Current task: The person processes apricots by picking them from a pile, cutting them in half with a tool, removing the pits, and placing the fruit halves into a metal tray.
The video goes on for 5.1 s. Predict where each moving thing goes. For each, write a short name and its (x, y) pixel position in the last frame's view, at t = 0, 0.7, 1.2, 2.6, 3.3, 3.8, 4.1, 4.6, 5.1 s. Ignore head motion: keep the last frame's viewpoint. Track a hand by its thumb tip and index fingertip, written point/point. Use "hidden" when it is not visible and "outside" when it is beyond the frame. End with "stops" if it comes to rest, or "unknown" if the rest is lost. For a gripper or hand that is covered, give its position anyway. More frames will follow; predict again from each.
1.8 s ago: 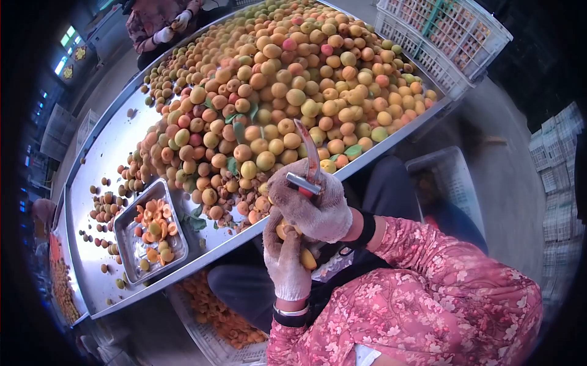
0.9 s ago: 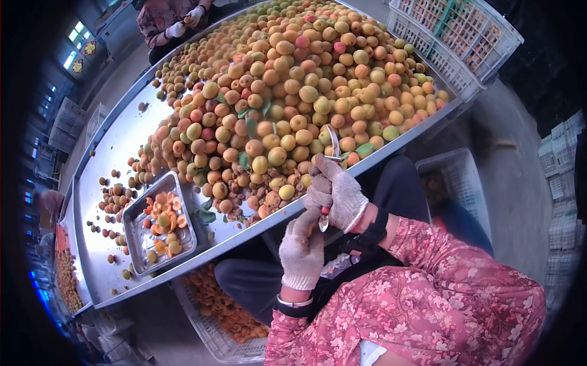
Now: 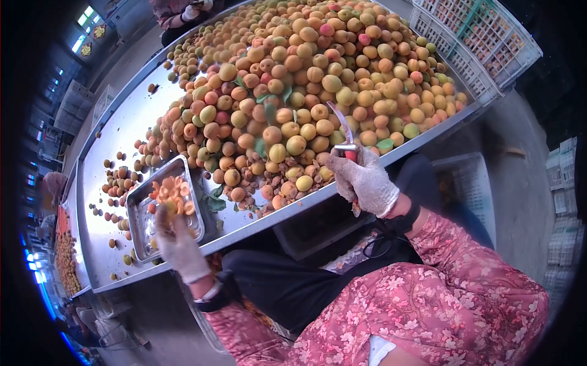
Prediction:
red-handled curved knife: (349, 148) (356, 153) (320, 174) (334, 150) (333, 158) (350, 145) (310, 180) (349, 141) (345, 111)
small orange apricot: hidden hidden hidden (300, 188) (300, 188) (300, 188) (300, 188) (292, 168) (251, 137)
yellow-orange apricot: hidden hidden hidden hidden hidden (312, 173) (310, 174) (305, 175) (265, 139)
orange apricot: hidden (289, 188) (293, 179) (302, 171) (308, 178) (314, 190) (309, 186) (336, 149) hidden
left hand: (175, 214)/(165, 205) (295, 198)/(271, 176) (301, 182)/(274, 172) (300, 162)/(293, 157) (306, 157)/(311, 155) (303, 160)/(310, 155) (296, 159)/(306, 155) (305, 175)/(303, 155) (268, 142)/(258, 116)
right hand: (330, 158)/(336, 165) (343, 165)/(343, 163) (325, 191)/(330, 177) (334, 164)/(340, 149) (336, 173)/(334, 157) (343, 157)/(345, 141) (313, 193)/(313, 172) (340, 157)/(344, 139) (335, 120)/(346, 112)

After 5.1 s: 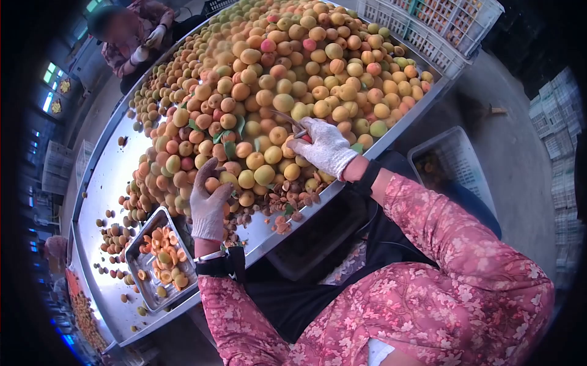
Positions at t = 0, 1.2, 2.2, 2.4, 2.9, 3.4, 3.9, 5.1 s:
red-handled curved knife: (300, 132) (287, 185) (324, 120) (339, 137) (344, 162) (354, 176) (358, 217) (241, 182)
small orange apricot: (212, 185) hidden (234, 248) (234, 248) (234, 248) (234, 248) (235, 247) (233, 187)
yellow-orange apricot: (227, 181) hidden (214, 254) stops
handful of brown apricot pits: (289, 199) (289, 199) (282, 205) (288, 197) (304, 216) hidden hidden hidden
left hand: (229, 186)/(215, 161) (245, 221)/(242, 210) (291, 210)/(273, 197) (303, 194)/(279, 192) (301, 199)/(300, 199) (316, 248)/(312, 232) (239, 250)/(227, 247) (216, 189)/(229, 172)
right hand: (291, 144)/(301, 132) (293, 199)/(290, 189) (311, 135)/(318, 136) (323, 150)/(325, 148) (328, 178)/(331, 170) (338, 171)/(331, 172) (351, 206)/(335, 219) (236, 199)/(237, 177)

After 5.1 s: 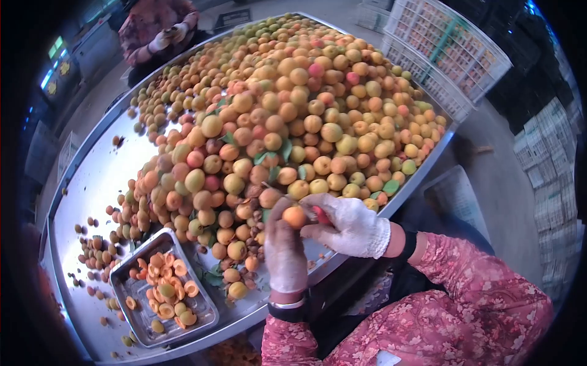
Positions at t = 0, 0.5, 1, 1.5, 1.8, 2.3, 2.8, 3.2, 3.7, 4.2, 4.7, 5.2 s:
red-handled curved knife: (314, 211) (287, 218) (283, 240) (285, 240) (280, 237) (294, 246) (290, 245) (286, 240) (283, 242) (278, 245) (280, 240) (291, 243)
small orange apricot: (294, 217) (274, 237) (265, 238) (268, 241) (272, 241) (269, 236) (267, 239) (258, 236) (263, 234) (253, 238) (257, 240) (275, 237)
left hand: (284, 218)/(289, 199) (258, 234)/(272, 216) (242, 237)/(263, 225) (250, 241)/(269, 229) (254, 240)/(270, 230) (236, 240)/(261, 223) (230, 245)/(258, 228) (267, 237)/(260, 221) (247, 239)/(269, 221) (237, 240)/(254, 219) (254, 242)/(258, 223) (280, 244)/(275, 218)
right hand: (306, 231)/(309, 206) (286, 239)/(287, 230) (280, 256)/(289, 247) (280, 255)/(295, 243) (279, 254)/(288, 247) (293, 263)/(299, 253) (291, 261)/(306, 248) (290, 256)/(303, 243) (282, 257)/(289, 243) (275, 258)/(278, 237) (281, 255)/(290, 238) (297, 253)/(282, 217)

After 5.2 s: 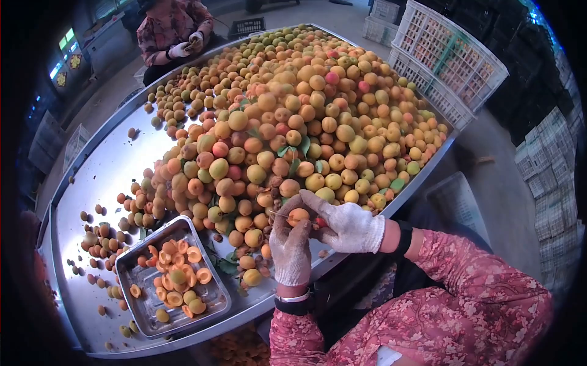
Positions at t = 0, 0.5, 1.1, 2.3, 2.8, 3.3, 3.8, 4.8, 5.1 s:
red-handled curved knife: (313, 222) (313, 218) (309, 211) (337, 169) (354, 154) (352, 156) (348, 157) (311, 210) (296, 216)
small orange apricot: (298, 218) (298, 213) (290, 209) (305, 216) (317, 215) (323, 216) (313, 218) (293, 220) (289, 218)
left hand: (304, 221)/(299, 199) (301, 223)/(296, 197) (290, 215)/(287, 198) (315, 216)/(305, 204) (322, 221)/(314, 208) (328, 220)/(319, 206) (331, 222)/(322, 205) (285, 219)/(284, 204) (275, 219)/(281, 204)
right hand: (317, 232)/(306, 199) (314, 231)/(298, 205) (311, 220)/(297, 212) (305, 182)/(305, 163) (334, 153)/(334, 165) (336, 152)/(335, 164) (334, 153)/(333, 165) (300, 231)/(297, 206) (294, 232)/(284, 208)

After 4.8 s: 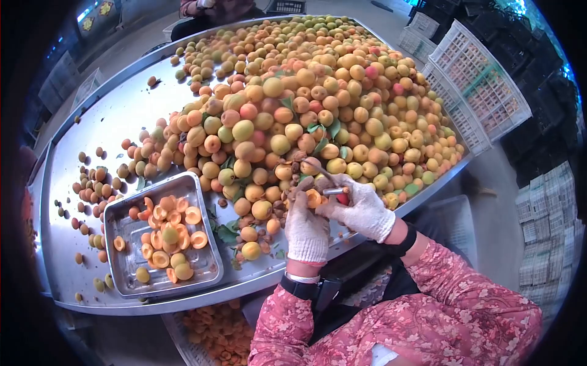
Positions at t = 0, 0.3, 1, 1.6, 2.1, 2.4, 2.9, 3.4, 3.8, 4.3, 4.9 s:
red-handled curved knife: (336, 190) (318, 194) (244, 207) (248, 190) (338, 171) (354, 182) (345, 200) (338, 212) (355, 188) (337, 199) (327, 194)
yellow apricot: hidden hidden hidden hidden (326, 193) (320, 191) (316, 195) (302, 193) (299, 195) (319, 198) (318, 199)
left hand: (305, 194)/(306, 180) (293, 193)/(302, 179) (329, 211)/(326, 199) (318, 201)/(331, 193) (326, 197)/(319, 179) (305, 197)/(319, 182) (299, 191)/(310, 173) (280, 195)/(300, 177) (278, 194)/(299, 177) (308, 200)/(310, 182) (315, 200)/(312, 188)
right hand: (321, 209)/(321, 184) (312, 210)/(307, 183) (252, 215)/(250, 205) (258, 201)/(261, 188) (333, 180)/(333, 190) (351, 189)/(349, 198) (339, 213)/(342, 203) (335, 224)/(340, 220) (348, 198)/(350, 199) (332, 209)/(333, 185) (323, 208)/(325, 194)

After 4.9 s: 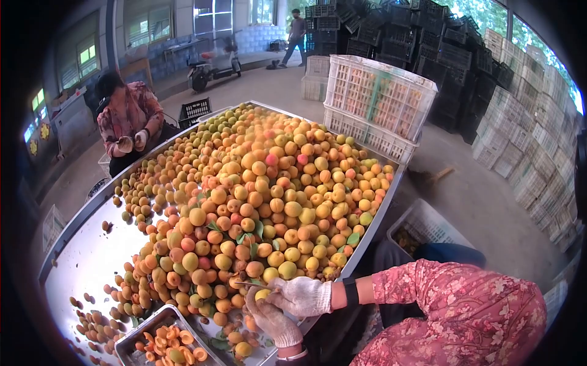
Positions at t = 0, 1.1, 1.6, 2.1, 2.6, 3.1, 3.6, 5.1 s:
red-handled curved knife: (270, 288) (285, 294) (281, 300) (274, 302) (268, 304) stops
yellow apricot: (263, 296) (251, 292) (251, 296) (249, 297) (246, 299) (247, 298) (249, 295) hidden
left hand: (258, 299)/(257, 288) (240, 302)/(242, 282) (241, 308)/(244, 289) (249, 300)/(237, 285) (232, 304)/(241, 288) (238, 300)/(242, 285) (242, 297)/(241, 286) (249, 293)/(250, 287)
right hand: (271, 300)/(270, 288) (285, 306)/(285, 298) (280, 311)/(280, 298) (275, 311)/(274, 298) (270, 312)/(275, 300) (270, 311)/(277, 301) (267, 309)/(274, 297) (271, 309)/(270, 304)

